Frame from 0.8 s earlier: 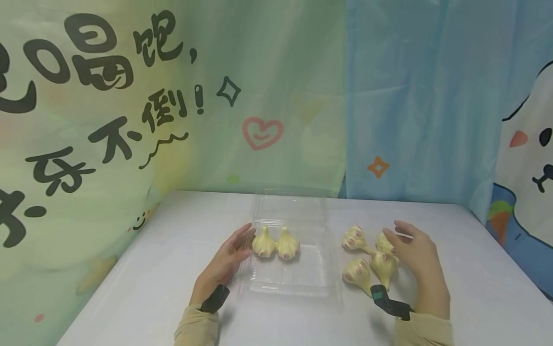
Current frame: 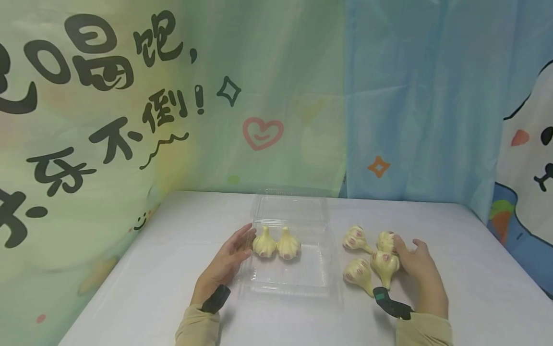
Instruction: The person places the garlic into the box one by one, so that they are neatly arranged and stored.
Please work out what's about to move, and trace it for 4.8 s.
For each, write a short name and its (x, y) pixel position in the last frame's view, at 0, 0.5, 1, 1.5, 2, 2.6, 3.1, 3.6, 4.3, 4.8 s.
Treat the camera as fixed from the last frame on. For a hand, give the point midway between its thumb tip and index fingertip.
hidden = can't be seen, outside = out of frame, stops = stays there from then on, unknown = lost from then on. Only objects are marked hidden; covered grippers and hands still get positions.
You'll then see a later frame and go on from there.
pale garlic bulb with purple streaks: (388, 242) (387, 241) (386, 242) (383, 242) (383, 240) (382, 239) (383, 240) (384, 238) (389, 234) (391, 227)
right hand: (411, 235) (413, 234) (410, 233) (401, 231) (392, 234) (388, 235) (390, 236) (391, 235) (395, 230) (395, 223)

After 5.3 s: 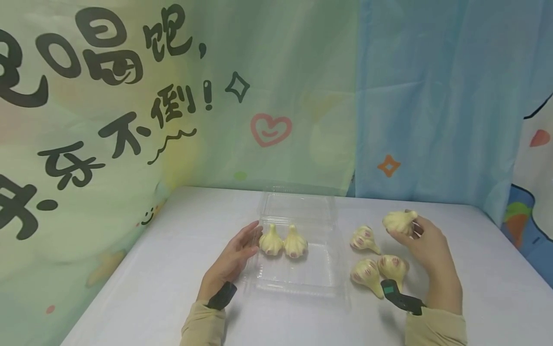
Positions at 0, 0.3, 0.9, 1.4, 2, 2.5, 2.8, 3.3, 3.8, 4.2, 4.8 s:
pale garlic bulb with purple streaks: (398, 222) (392, 219) (376, 215) (366, 215) (363, 215) (360, 217) (359, 218) (354, 219) (346, 222) (337, 225) (329, 228)
right hand: (401, 218) (394, 216) (380, 213) (370, 213) (368, 215) (363, 218) (361, 220) (357, 219) (350, 222) (342, 223) (335, 227)

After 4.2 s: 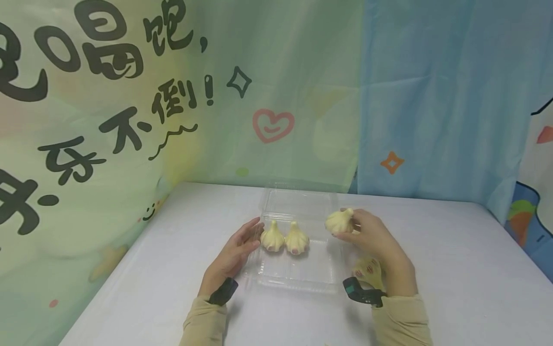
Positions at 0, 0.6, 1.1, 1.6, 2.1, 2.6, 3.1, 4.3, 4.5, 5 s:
pale garlic bulb with purple streaks: (339, 222) (331, 225) (329, 227) (328, 231) (325, 235) (325, 238) (324, 239) (323, 242) stops
right hand: (344, 221) (337, 224) (334, 226) (334, 229) (332, 232) (330, 234) (329, 234) (331, 238) stops

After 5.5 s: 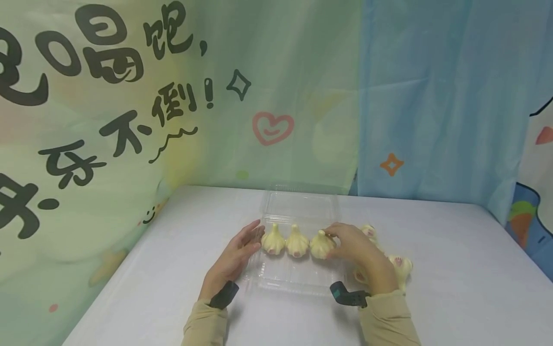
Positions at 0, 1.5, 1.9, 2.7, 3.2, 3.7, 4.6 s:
right hand: (330, 241) (327, 242) (327, 243) (327, 241) (330, 232) (354, 225) (391, 239)

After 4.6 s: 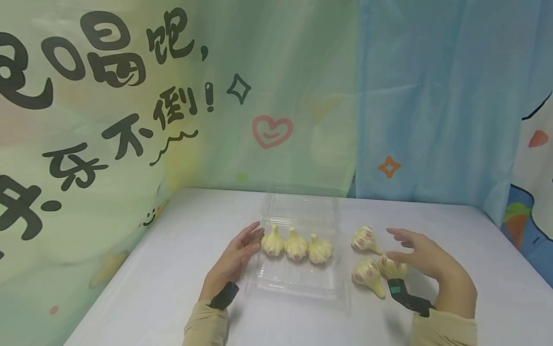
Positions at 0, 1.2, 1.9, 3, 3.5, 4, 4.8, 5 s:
right hand: (389, 240) (387, 253) (390, 250) (393, 244) (396, 243) (392, 251) stops

